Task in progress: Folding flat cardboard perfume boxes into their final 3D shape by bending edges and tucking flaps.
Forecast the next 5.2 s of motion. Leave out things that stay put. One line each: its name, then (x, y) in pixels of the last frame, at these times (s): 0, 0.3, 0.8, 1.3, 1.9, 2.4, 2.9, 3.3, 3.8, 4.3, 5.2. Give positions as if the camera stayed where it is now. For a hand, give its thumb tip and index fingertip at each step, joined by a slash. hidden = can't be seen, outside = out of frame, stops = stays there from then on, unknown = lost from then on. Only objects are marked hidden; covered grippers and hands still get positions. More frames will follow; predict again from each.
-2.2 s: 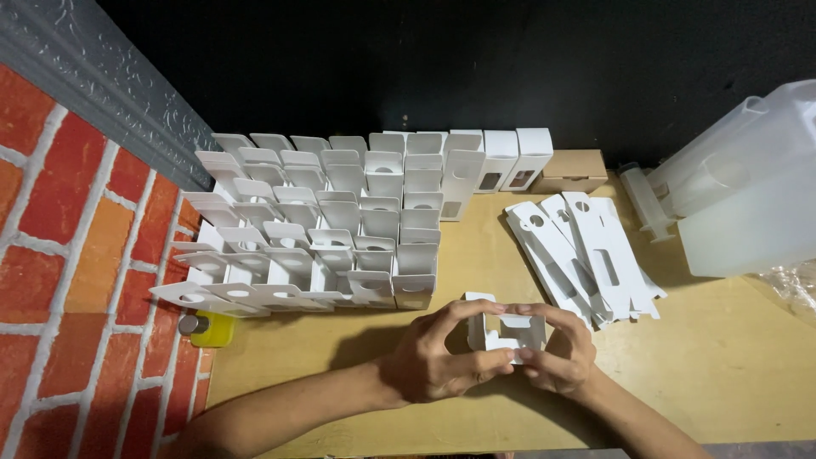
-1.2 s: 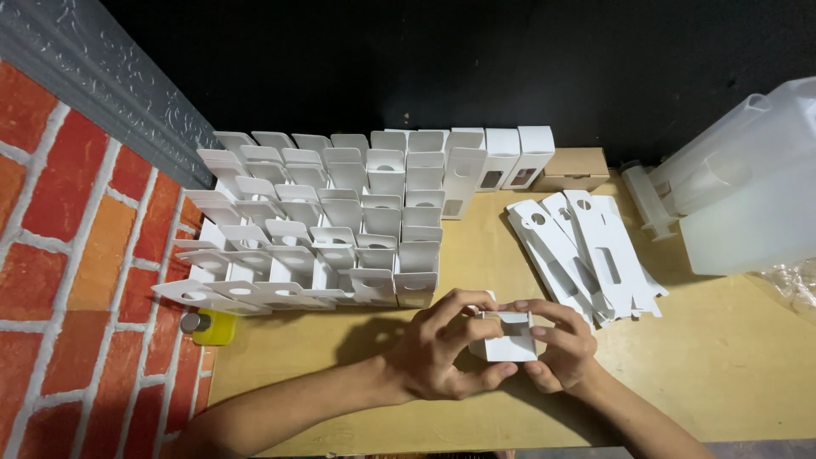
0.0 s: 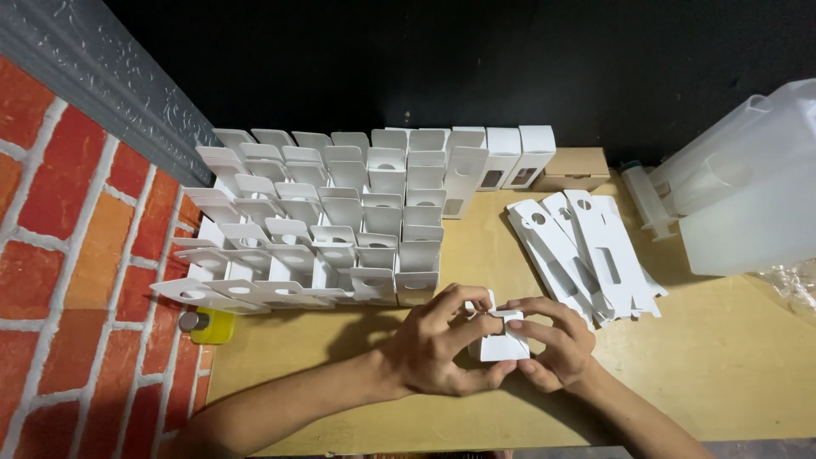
white cardboard perfume box: (501, 334) (499, 334) (500, 331) (500, 331) (506, 328) (512, 324) (513, 334) (510, 332) (505, 336) (503, 333) (514, 322)
left hand: (512, 360)/(502, 324) (512, 361)/(502, 328) (514, 359)/(498, 329) (510, 367)/(500, 327) (509, 368)/(504, 322) (506, 361)/(500, 303) (497, 333)/(507, 324) (487, 319)/(508, 292) (495, 328)/(507, 299) (491, 329)/(505, 301) (502, 349)/(502, 303)
right hand: (528, 359)/(515, 321) (528, 357)/(513, 320) (530, 357)/(513, 320) (524, 360)/(514, 320) (526, 357)/(543, 322) (520, 350)/(536, 305) (518, 361)/(530, 325) (517, 362)/(527, 323) (516, 369)/(522, 329) (512, 366)/(520, 328) (511, 352)/(556, 290)

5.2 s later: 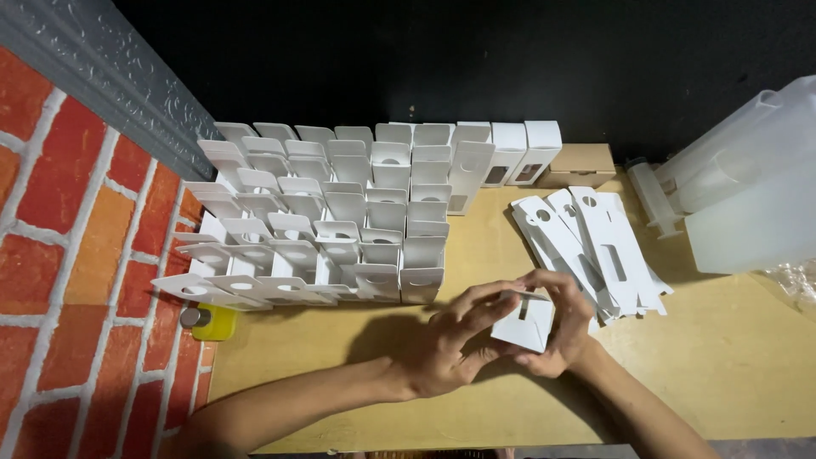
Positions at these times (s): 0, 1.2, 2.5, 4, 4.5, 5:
white cardboard perfume box: (523, 320) (547, 267) (539, 248) (515, 271) (500, 276) (497, 277)
left hand: (510, 348)/(513, 301) (481, 308)/(506, 319) (474, 321)/(474, 317) (498, 332)/(504, 297) (497, 318)/(494, 288) (490, 312)/(502, 292)
right hand: (519, 350)/(566, 288) (558, 258)/(513, 255) (563, 260)/(517, 247) (531, 261)/(506, 261) (517, 312)/(533, 261) (495, 326)/(508, 281)

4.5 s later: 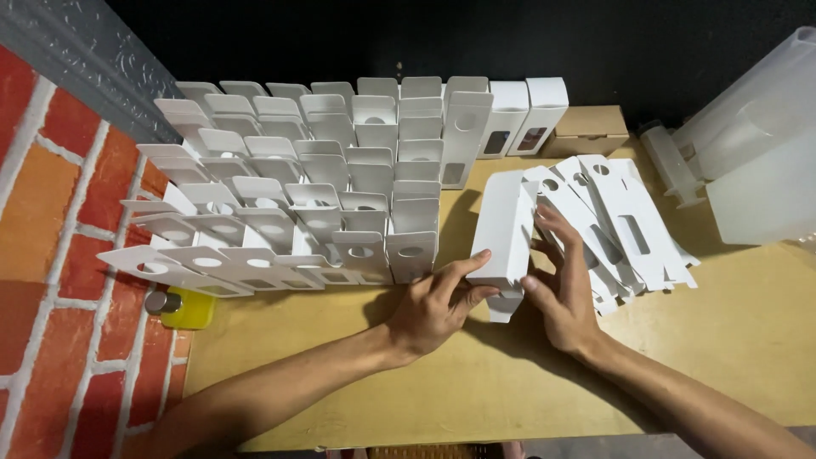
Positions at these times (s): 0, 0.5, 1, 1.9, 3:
white cardboard perfume box: (502, 240) (500, 242) (494, 243) (486, 241) (485, 242)
right hand: (524, 279)/(541, 222) (498, 298)/(512, 246) (499, 294)/(509, 255) (502, 280)/(506, 248) (514, 290)/(509, 247)

